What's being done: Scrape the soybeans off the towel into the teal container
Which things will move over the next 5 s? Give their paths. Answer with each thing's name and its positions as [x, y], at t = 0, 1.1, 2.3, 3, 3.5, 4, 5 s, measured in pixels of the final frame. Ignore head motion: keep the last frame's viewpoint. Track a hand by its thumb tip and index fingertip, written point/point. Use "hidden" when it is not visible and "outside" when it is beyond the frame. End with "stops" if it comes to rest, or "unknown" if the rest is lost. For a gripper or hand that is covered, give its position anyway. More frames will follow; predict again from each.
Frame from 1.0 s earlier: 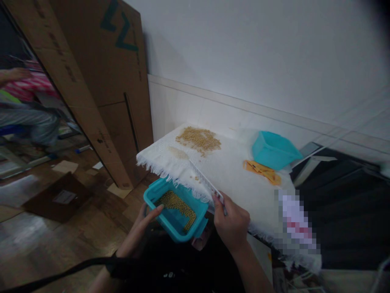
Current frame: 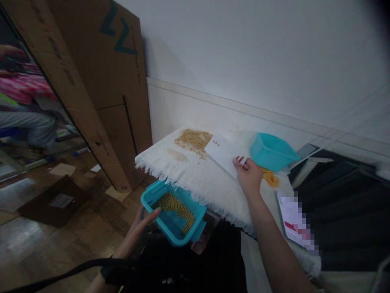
white slotted plastic scraper: [224, 155] [216, 157] [219, 161] stops
right hand: [234, 160]/[234, 162] [226, 163]/[226, 166] [229, 165]/[230, 170] [229, 166]/[230, 170] [229, 166]/[231, 169] [231, 166]/[233, 170] [227, 167]/[229, 170]

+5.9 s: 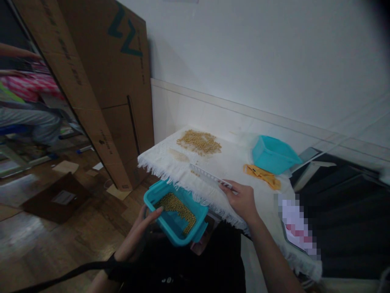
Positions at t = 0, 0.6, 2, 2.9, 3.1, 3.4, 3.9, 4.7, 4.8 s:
white slotted plastic scraper: [210, 180] [202, 199] [207, 190] [230, 160] [228, 159] [227, 159] [223, 161] [212, 157] [209, 157]
right hand: [222, 185]/[217, 183] [226, 208]/[212, 202] [222, 195]/[213, 190] [239, 164]/[239, 170] [236, 164]/[236, 167] [235, 164]/[235, 166] [234, 166]/[233, 169] [221, 164]/[221, 168] [218, 164]/[218, 167]

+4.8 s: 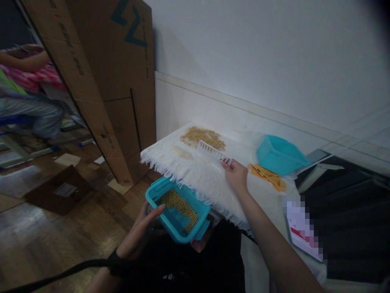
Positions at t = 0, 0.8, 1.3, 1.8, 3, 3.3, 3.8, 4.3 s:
teal plastic container with handles: [178, 209] [178, 209] [178, 210] [176, 209] [181, 214] [183, 217] [178, 215] [178, 214]
white slotted plastic scraper: [213, 155] [194, 150] [222, 168] [195, 158] [193, 151] [191, 145] [198, 140] [189, 144]
right hand: [223, 162]/[222, 166] [203, 161]/[202, 162] [226, 181]/[223, 182] [195, 175]/[192, 166] [202, 152]/[203, 149] [198, 147]/[199, 144] [203, 146]/[204, 144] [197, 152]/[197, 157]

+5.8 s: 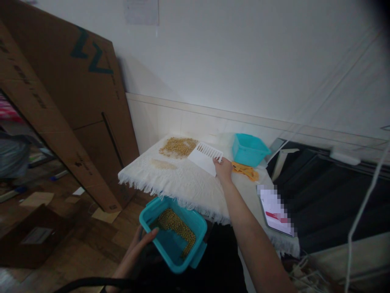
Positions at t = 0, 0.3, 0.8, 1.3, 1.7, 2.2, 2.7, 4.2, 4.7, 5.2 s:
white slotted plastic scraper: [206, 157] [211, 158] [217, 152] [212, 155] [210, 155] [209, 155] [209, 155] [204, 156] stops
right hand: [214, 159]/[214, 160] [220, 158]/[220, 160] [222, 157]/[221, 159] [219, 158]/[219, 162] [219, 159]/[219, 162] [216, 159]/[217, 163] stops

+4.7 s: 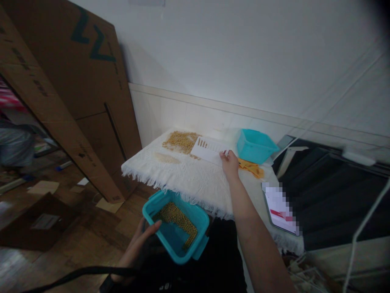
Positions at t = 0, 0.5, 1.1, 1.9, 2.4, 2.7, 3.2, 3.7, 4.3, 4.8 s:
white slotted plastic scraper: [208, 151] [207, 151] [206, 151] [206, 152] [206, 153] [207, 154] [206, 155] [204, 156] [204, 167] [200, 177]
right hand: [220, 153]/[225, 158] [220, 154]/[224, 158] [218, 153]/[222, 158] [218, 154]/[221, 159] [218, 154]/[222, 159] [218, 154]/[222, 159] [217, 154]/[220, 158] [216, 156]/[218, 158] [215, 173]/[214, 174] [214, 187]/[212, 184]

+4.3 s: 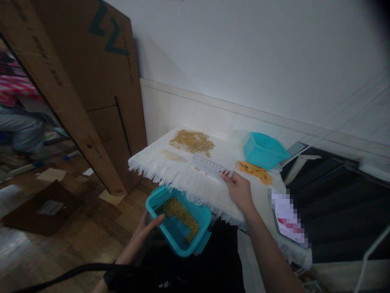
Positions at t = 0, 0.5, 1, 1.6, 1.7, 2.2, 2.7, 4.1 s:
teal plastic container with handles: [179, 220] [178, 218] [176, 219] [170, 215] stops
white slotted plastic scraper: [211, 168] [207, 177] [198, 177] [196, 195] [198, 189] [217, 159] [213, 157] [210, 160]
left hand: [166, 211]/[157, 204] [165, 211]/[158, 203] [163, 211]/[155, 203] [157, 209]/[150, 201] stops
right hand: [222, 175]/[220, 176] [222, 189]/[219, 186] [211, 191]/[207, 188] [209, 201]/[203, 199] [213, 195]/[208, 192] [227, 162]/[229, 169] [225, 161]/[224, 163] [221, 164]/[220, 164]

